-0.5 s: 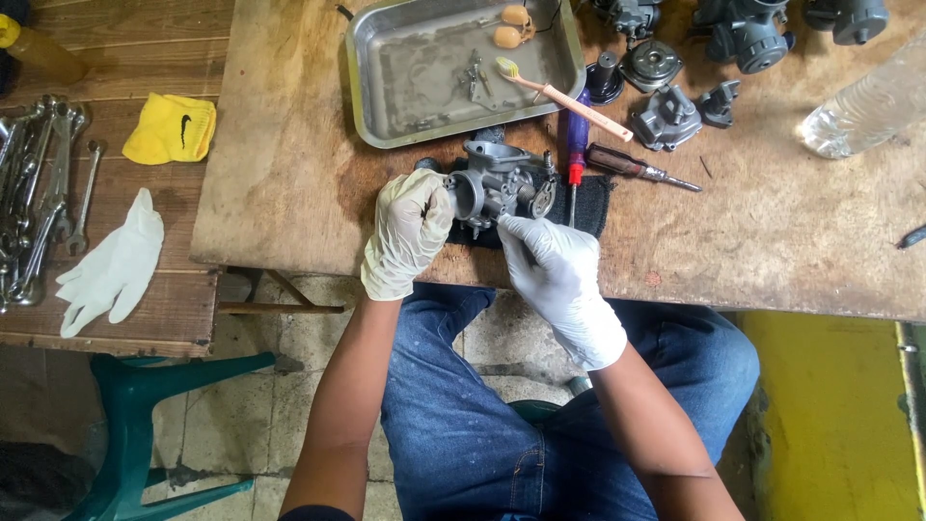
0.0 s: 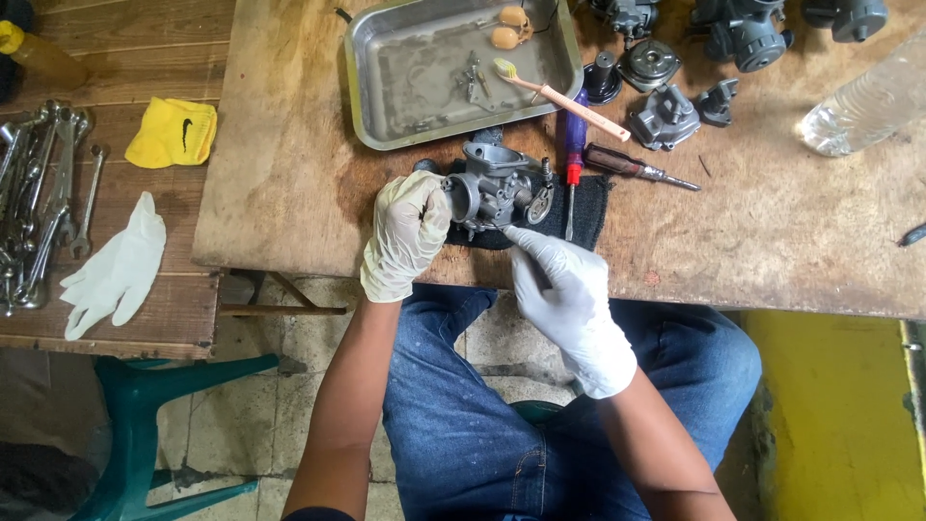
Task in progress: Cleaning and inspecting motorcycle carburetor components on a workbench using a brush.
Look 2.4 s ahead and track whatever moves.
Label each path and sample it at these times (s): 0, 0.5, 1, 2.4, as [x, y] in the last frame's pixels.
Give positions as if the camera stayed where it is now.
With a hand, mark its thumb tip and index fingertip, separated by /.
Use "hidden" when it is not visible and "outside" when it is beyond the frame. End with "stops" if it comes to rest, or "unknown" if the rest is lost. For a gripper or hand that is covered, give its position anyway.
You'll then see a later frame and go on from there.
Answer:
left hand: [439, 186]/[435, 204] [443, 190]/[448, 190] stops
right hand: [517, 244]/[503, 233] [503, 248]/[500, 250] [498, 248]/[499, 252] [499, 244]/[496, 241]

